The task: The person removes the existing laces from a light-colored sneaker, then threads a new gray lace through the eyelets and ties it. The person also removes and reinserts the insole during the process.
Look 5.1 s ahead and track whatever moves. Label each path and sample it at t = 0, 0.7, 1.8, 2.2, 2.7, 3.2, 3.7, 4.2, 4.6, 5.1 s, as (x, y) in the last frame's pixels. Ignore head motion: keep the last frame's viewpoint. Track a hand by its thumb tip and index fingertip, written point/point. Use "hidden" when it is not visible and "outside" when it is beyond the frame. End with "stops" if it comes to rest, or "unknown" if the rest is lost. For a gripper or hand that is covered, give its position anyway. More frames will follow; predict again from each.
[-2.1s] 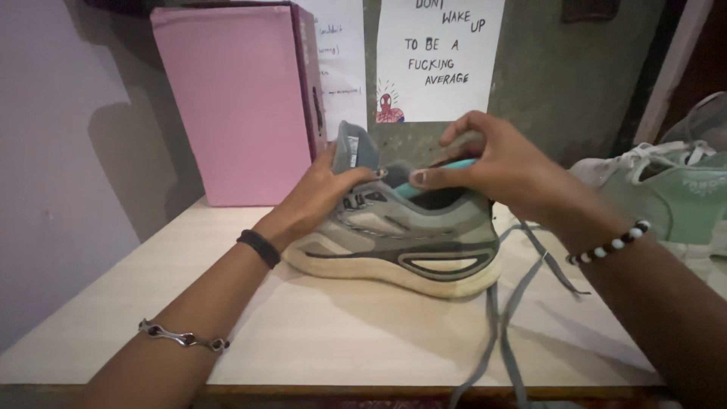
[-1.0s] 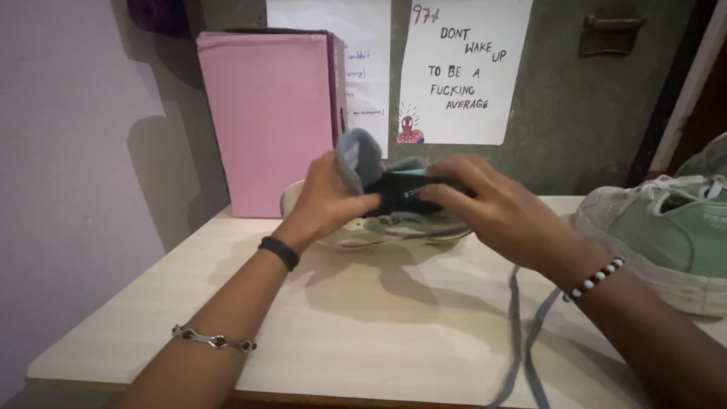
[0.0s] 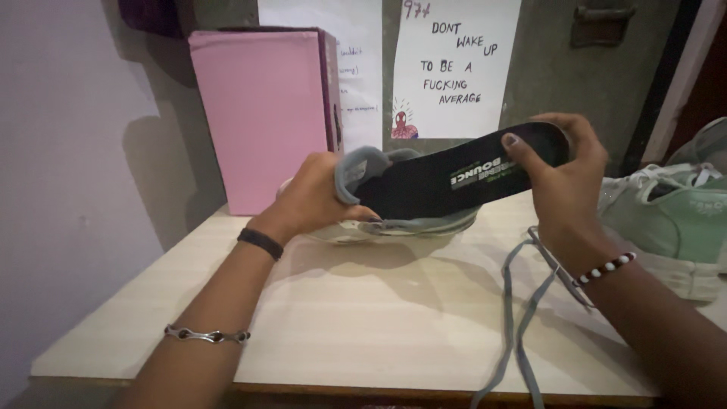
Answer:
gray and cream sneaker: (384, 222) (390, 207) (394, 209) (394, 210) (394, 210) (390, 208) (390, 207) (385, 211) (384, 220) (385, 218)
black and teal insole: (454, 178) (543, 145) (532, 157) (522, 215) (512, 157) (525, 182) (553, 97) (539, 124) (496, 149) (461, 165)
left hand: (379, 223)/(379, 169) (376, 213)/(371, 169) (373, 213)/(375, 163) (372, 213)/(376, 164) (374, 212)/(376, 163) (372, 211)/(375, 158) (371, 205)/(375, 168) (369, 201)/(372, 152) (366, 208)/(359, 135) (366, 214)/(369, 154)
right hand: (509, 143)/(530, 126) (664, 116)/(676, 107) (576, 157)/(561, 137) (540, 209)/(512, 201) (551, 179)/(525, 167) (557, 181)/(540, 169) (688, 48)/(696, 20) (641, 86)/(638, 56) (562, 104)/(565, 101) (530, 132)/(531, 108)

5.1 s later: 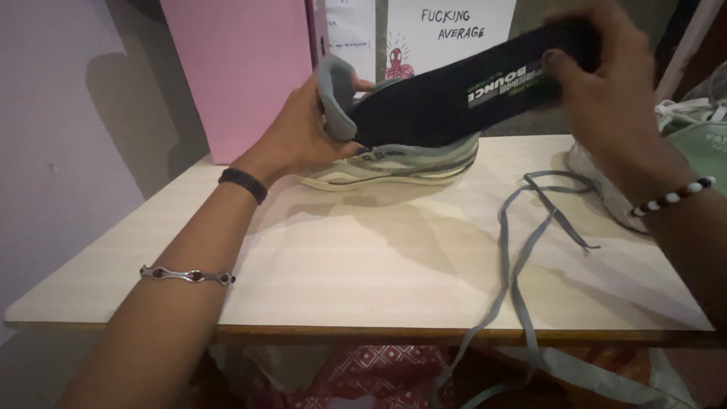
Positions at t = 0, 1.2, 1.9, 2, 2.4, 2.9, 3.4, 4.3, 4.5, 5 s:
gray and cream sneaker: (381, 156) (375, 148) (371, 150) (372, 149) (364, 146) (374, 143) (366, 146) (368, 147) (368, 148) (370, 140)
black and teal insole: (466, 93) (445, 81) (423, 104) (411, 106) (391, 120) (405, 117) (404, 122) (411, 127) (412, 128) (415, 134)
left hand: (361, 152)/(363, 83) (354, 140)/(345, 70) (362, 140)/(348, 72) (363, 139)/(348, 73) (363, 135)/(351, 78) (369, 134)/(359, 76) (371, 161)/(387, 98) (376, 163)/(390, 99) (379, 165)/(392, 100) (384, 175)/(398, 109)
right hand: (546, 51)/(551, 19) (507, 31)/(487, 1) (480, 78)/(478, 56) (465, 82)/(463, 58) (431, 103)/(444, 77) (460, 111)/(460, 83) (459, 115)/(463, 94) (451, 122)/(454, 100) (454, 121)/(458, 99) (457, 134)/(456, 101)

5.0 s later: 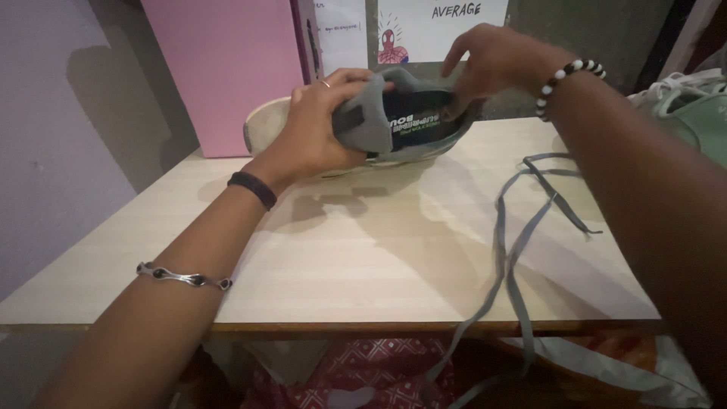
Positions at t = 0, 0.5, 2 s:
black and teal insole: (409, 119) (436, 122) (425, 130)
left hand: (378, 163)/(390, 92) (384, 173)/(408, 101) (384, 164)/(402, 99)
right hand: (452, 118)/(451, 83) (456, 123)/(466, 91) (461, 128)/(450, 110)

